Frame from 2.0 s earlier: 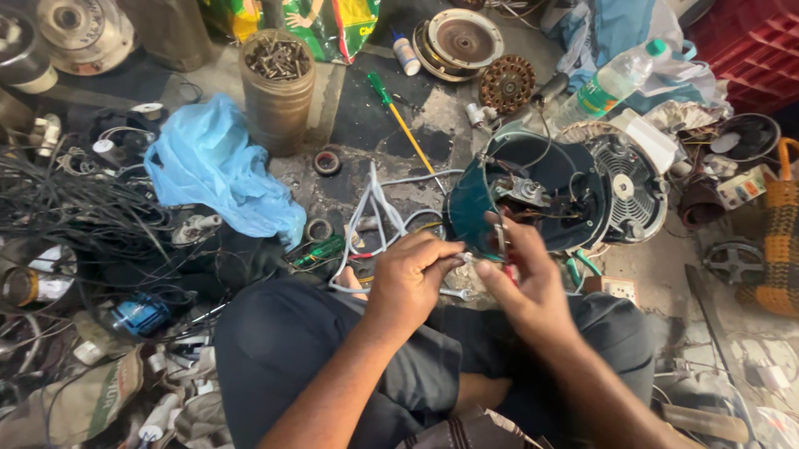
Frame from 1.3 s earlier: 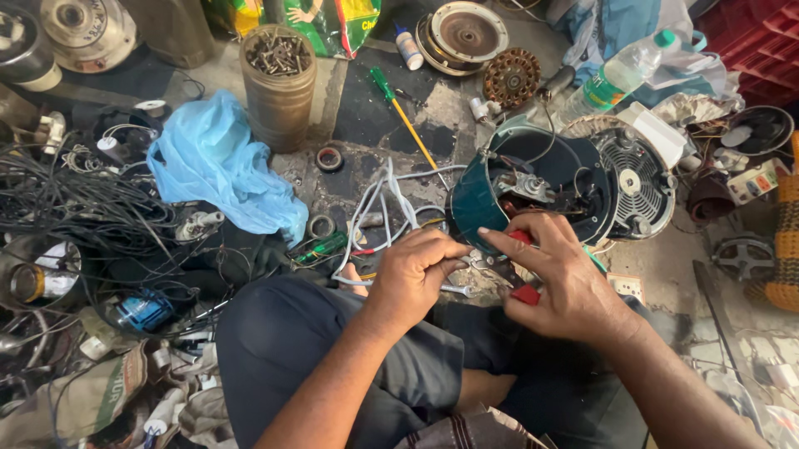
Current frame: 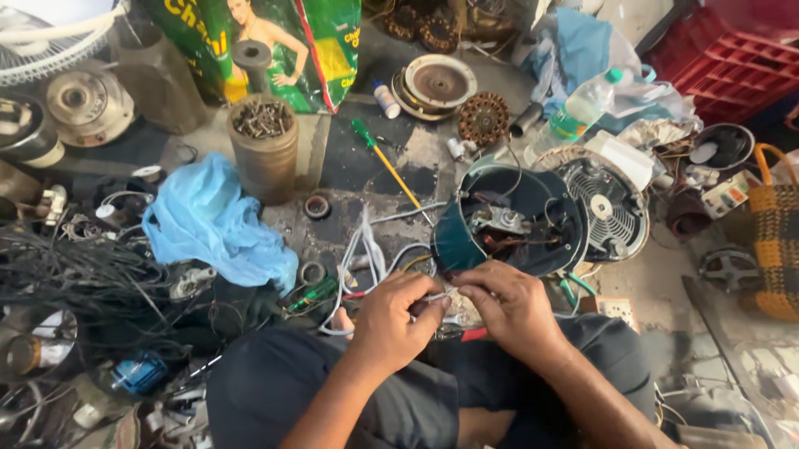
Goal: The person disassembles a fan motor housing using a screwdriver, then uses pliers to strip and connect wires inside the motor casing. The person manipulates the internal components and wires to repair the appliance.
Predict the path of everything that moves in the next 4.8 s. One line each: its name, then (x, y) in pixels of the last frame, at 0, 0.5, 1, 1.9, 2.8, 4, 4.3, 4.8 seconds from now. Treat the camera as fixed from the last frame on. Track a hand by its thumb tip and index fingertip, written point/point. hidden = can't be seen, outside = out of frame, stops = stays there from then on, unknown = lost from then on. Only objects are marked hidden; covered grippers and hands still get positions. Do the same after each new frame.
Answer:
white power cable: (370, 253) (404, 291) (394, 284) (390, 289) (356, 234) (360, 225) (360, 224) (382, 261)
left hand: (445, 297)/(439, 288) (441, 219)/(429, 219) (425, 201)/(417, 200) (418, 211)/(414, 211) (443, 204)/(441, 200) (444, 204)/(441, 195) (449, 201)/(447, 199) (438, 206)/(439, 197)
right hand: (466, 287)/(461, 278) (477, 217)/(478, 210) (482, 196)/(481, 189) (484, 221)/(482, 211) (483, 214)/(483, 208) (470, 222)/(476, 205) (466, 223)/(473, 205) (462, 223)/(477, 197)

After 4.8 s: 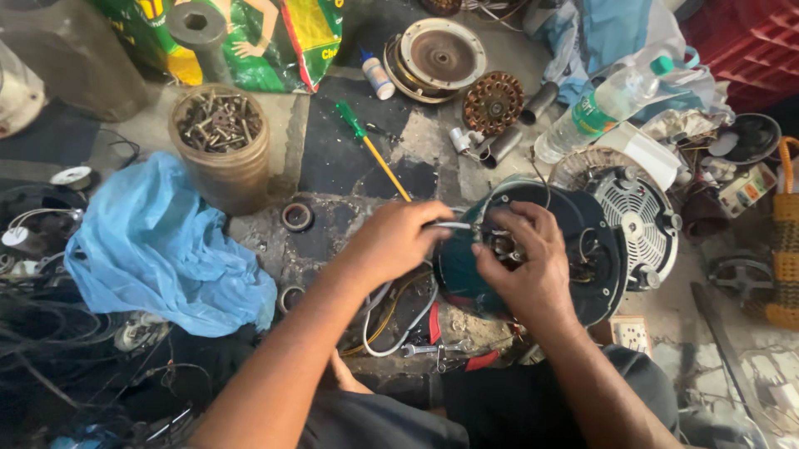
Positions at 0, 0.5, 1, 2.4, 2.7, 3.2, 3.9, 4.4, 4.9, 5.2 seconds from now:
white power cable: (381, 299) (354, 256) (359, 252) (375, 302) (372, 310) (380, 298) (392, 297) (356, 249) (252, 342) (287, 361)
dark teal motor housing: (533, 253) (537, 251) (539, 252) (539, 246) (540, 249) (546, 245) (556, 252) (557, 256) (534, 256) (543, 259)
left hand: (452, 233)/(452, 220) (433, 232)/(452, 210) (459, 228)/(462, 217) (454, 231)/(447, 230) (464, 226)/(460, 224) (469, 235)/(448, 234) (393, 235)/(405, 217) (262, 175)/(264, 159) outside (436, 307)/(467, 285)
right hand: (480, 252)/(497, 217) (480, 242)/(490, 218) (480, 244)/(487, 218) (481, 244)/(486, 220) (481, 246)/(484, 221) (481, 249)/(485, 223) (527, 321)/(528, 298) (542, 334)/(542, 313) (558, 338)/(546, 318) (572, 330)/(601, 302)

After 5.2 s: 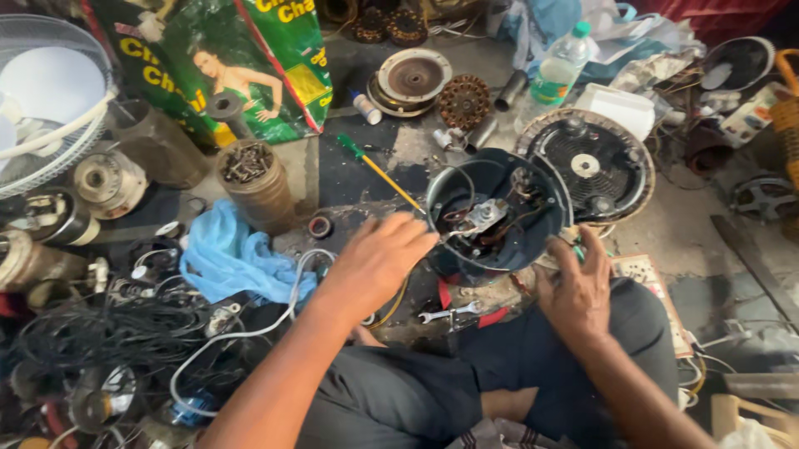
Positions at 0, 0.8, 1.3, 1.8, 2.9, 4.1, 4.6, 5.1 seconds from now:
white power cable: (290, 306) (355, 296) (425, 316) (432, 330) (436, 343) (443, 330) (446, 319) (446, 320)
dark teal motor housing: (497, 216) (447, 188) (458, 189) (452, 188) (448, 196) (441, 199) stops
left hand: (395, 260)/(416, 240) (474, 248)/(467, 249) (484, 249)/(492, 233) (480, 250)/(486, 240) (480, 258)/(490, 245) (478, 259)/(485, 243) (477, 259)/(483, 247) (477, 255)/(484, 240)
right hand: (538, 270)/(552, 239) (501, 259)/(488, 265) (499, 255)/(492, 265) (498, 251)/(491, 267) (500, 251)/(498, 267) (502, 270)/(498, 288) (506, 262)/(505, 276) (502, 261)/(491, 276)

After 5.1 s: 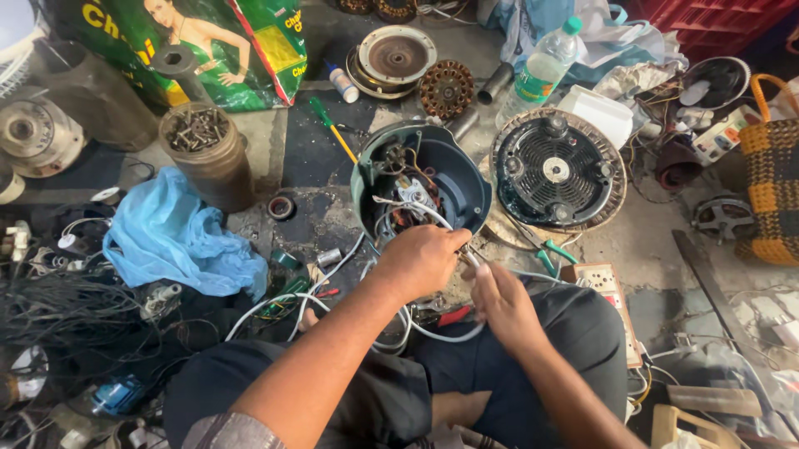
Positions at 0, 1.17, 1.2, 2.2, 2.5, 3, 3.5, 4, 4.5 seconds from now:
white power cable: (416, 328) (421, 327) (418, 326) (418, 315) (417, 310) (416, 313) (423, 312) stops
right hand: (480, 263)/(466, 278) (471, 267)/(465, 282) (469, 266)/(463, 282) (474, 255)/(468, 270) (467, 251)/(461, 268) (466, 258)/(461, 271) (473, 268)/(462, 281) (469, 254)/(464, 275) (475, 262)/(466, 270)

